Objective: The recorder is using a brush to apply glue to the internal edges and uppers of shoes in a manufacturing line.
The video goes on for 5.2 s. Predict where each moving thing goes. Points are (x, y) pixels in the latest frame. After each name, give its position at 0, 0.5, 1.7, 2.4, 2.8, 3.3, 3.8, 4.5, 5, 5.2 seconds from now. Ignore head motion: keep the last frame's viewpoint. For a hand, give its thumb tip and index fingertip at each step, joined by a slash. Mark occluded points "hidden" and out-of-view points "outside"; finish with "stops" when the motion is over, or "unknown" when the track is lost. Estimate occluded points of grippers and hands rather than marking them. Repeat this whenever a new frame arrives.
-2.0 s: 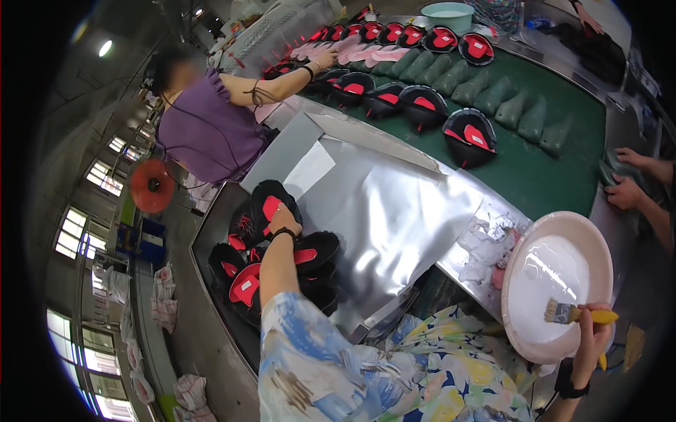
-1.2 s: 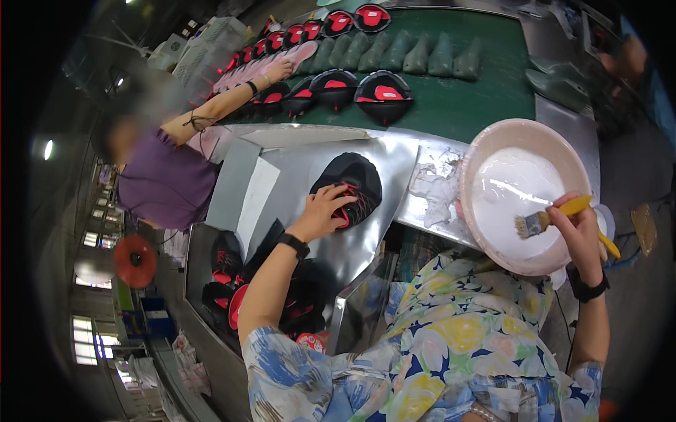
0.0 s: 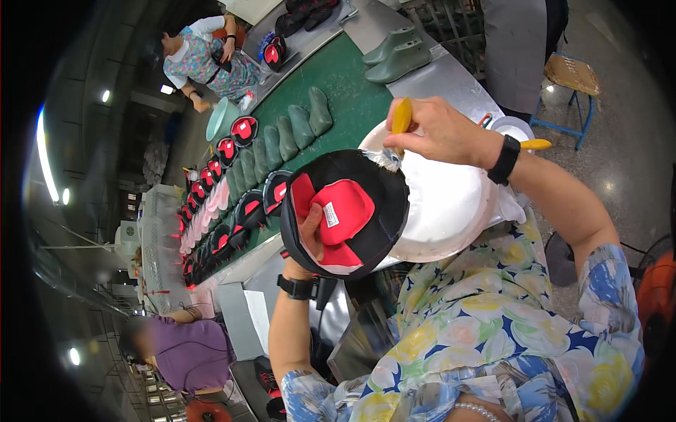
yellow-handled glue brush: (397, 134) (400, 179) (414, 180) (450, 182) (462, 179) (411, 181) (418, 132) (420, 162) (404, 226) (407, 198)
black shoe upper with red lining: (344, 214) (331, 192) (370, 244) (295, 200) (303, 173) stops
black shoe upper with red lining: (303, 262) (303, 262) (303, 262) (303, 262) (303, 262) (308, 257) (334, 223) (345, 183) (398, 210) (387, 235)
left hand: (320, 205)/(317, 184) (308, 207)/(291, 192) (356, 242)/(350, 221) (295, 211)/(291, 204) (306, 203)/(295, 198) (332, 275)/(328, 258) (305, 227)/(301, 210) (324, 197)/(323, 186) (368, 203)/(366, 186) (363, 207)/(374, 191)
right hand: (390, 147)/(397, 133) (388, 175)/(402, 177) (401, 188)/(406, 178) (448, 182)/(451, 175) (458, 176)/(460, 169) (413, 186)/(415, 181) (416, 141)/(419, 132) (409, 156)/(418, 161) (415, 210)/(396, 211) (418, 196)/(402, 191)

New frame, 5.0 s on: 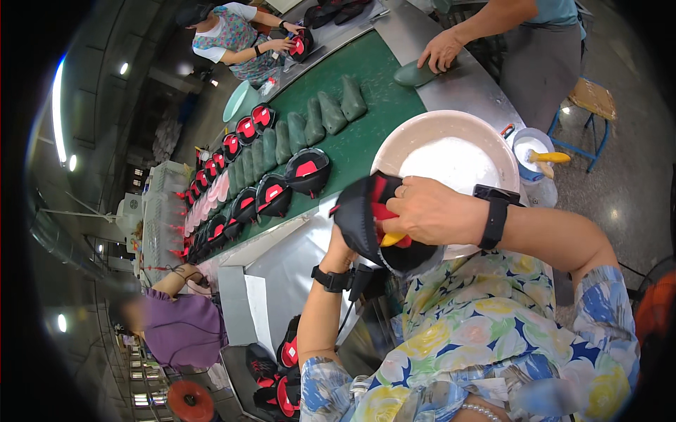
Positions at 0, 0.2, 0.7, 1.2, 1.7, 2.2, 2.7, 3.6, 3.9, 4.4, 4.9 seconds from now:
yellow-handled glue brush: (391, 238) (394, 212) (396, 180) (430, 158) (463, 171) (489, 170) (502, 183) (494, 195) (510, 170) (454, 198) (449, 129)
black shoe upper with red lining: (382, 224) (368, 247) (387, 243) (395, 226) (382, 214) (342, 182) (335, 159) stops
black shoe upper with red lining: (290, 346) (290, 346) (290, 346) (290, 346) (290, 346) (290, 346) (290, 346) (322, 278) (345, 268) (320, 244) hidden
left hand: (360, 211)/(360, 193) (355, 215)/(368, 199) (376, 205)/(384, 188) (360, 200)/(378, 186) (351, 214)/(359, 200) (324, 202)/(324, 193) (334, 187)/(326, 179) (316, 285)/(298, 275) (345, 291)/(350, 267) (310, 254)/(292, 233) unknown
right hand: (403, 224)/(384, 223) (406, 211)/(389, 204) (392, 192)/(396, 181) (426, 171)/(432, 158) (457, 185)/(463, 172) (486, 174)/(488, 169) (503, 181)/(503, 177) (494, 191)/(494, 185) (504, 169)/(506, 164) (460, 209)/(459, 199) (447, 141)/(448, 131)

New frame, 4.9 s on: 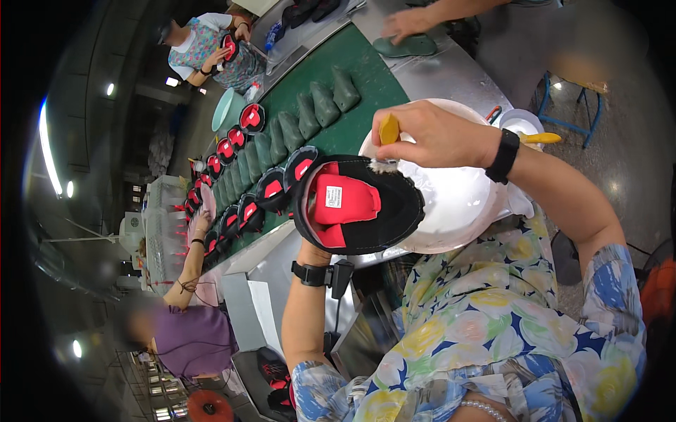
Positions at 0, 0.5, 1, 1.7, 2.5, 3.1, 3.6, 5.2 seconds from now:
yellow-handled glue brush: (387, 141) (408, 153) (392, 190) (378, 219) (416, 144) (416, 204) (404, 197) (473, 140)
right hand: (384, 155)/(387, 144) (396, 150)/(413, 151) (378, 183)/(390, 192) (375, 225)/(372, 215) (411, 161)/(416, 147) (415, 210)/(419, 198) (409, 202)/(409, 191) (474, 129)/(473, 129)

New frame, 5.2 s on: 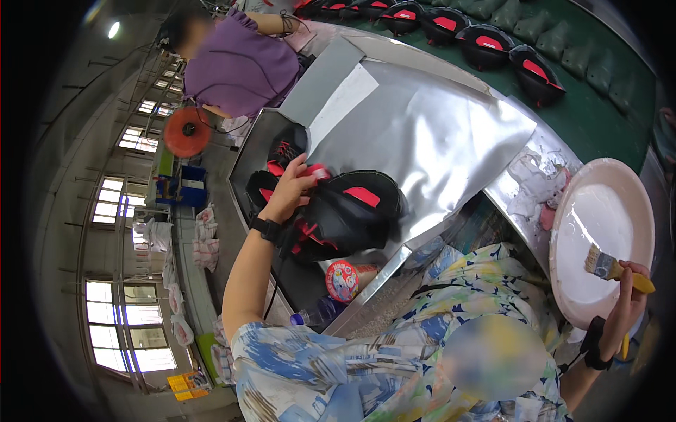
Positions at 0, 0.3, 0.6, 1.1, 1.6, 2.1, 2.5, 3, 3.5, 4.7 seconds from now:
yellow-handled glue brush: (619, 271) (617, 279) (611, 279) (617, 287) (581, 233) (656, 221) (642, 226) (617, 233) (621, 278) (618, 267)
black shoe upper with red lining: (354, 209) (365, 216) (376, 189) (480, 158) (468, 109) (569, 181) (584, 157) (575, 136) hidden (562, 213)
left hand: (319, 178)/(309, 163) (357, 202)/(351, 186) (376, 184)/(376, 162) (450, 165)/(478, 150) (451, 94)/(461, 72) (550, 144)/(570, 121) (554, 165)/(573, 139) (550, 138)/(553, 102) unknown
right hand: (628, 272)/(627, 268) (625, 277)/(625, 274) (620, 278)/(621, 274) (620, 283)/(623, 281) (575, 242)/(582, 237) (652, 223)/(655, 216) (645, 219)/(641, 226) (625, 225)/(615, 224) (610, 284)/(622, 281) (610, 272)/(619, 269)

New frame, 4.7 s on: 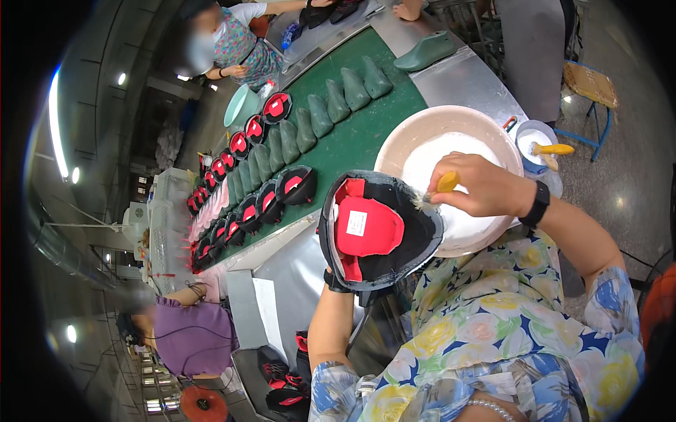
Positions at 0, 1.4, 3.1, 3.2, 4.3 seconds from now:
yellow-handled glue brush: (436, 190) (492, 176) (502, 179) (499, 180) (452, 152)
black shoe upper with red lining: (380, 230) (334, 164) (311, 177) stops
left hand: (356, 235)/(351, 212) (328, 195)/(313, 178) (354, 320)/(352, 301) (344, 318)/(342, 300) unknown
right hand: (436, 203)/(440, 188) (492, 178)/(492, 169) (501, 174)/(500, 168) (498, 176)/(497, 170) (450, 163)/(452, 153)

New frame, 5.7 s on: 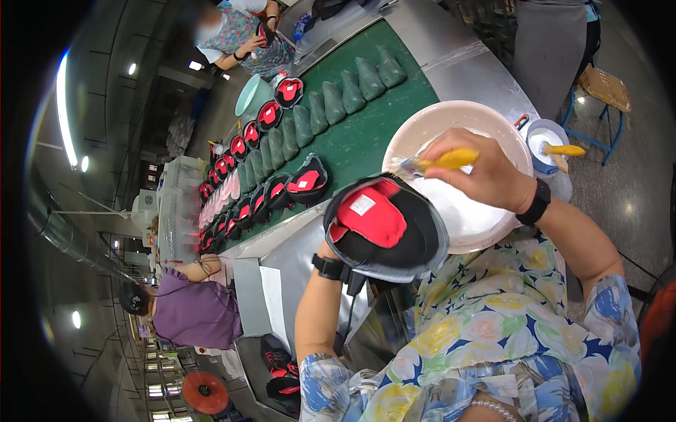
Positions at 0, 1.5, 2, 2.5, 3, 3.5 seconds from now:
yellow-handled glue brush: (433, 164) (455, 178) (430, 217) (493, 163) (509, 151) (503, 157)
black shoe upper with red lining: hidden hidden (360, 193) (332, 172) (339, 149) (339, 149)
right hand: (426, 179)/(427, 165) (455, 188)/(458, 174) (433, 222)/(435, 209) (492, 162)/(494, 154) (512, 145)/(509, 142) (505, 146)/(502, 144)

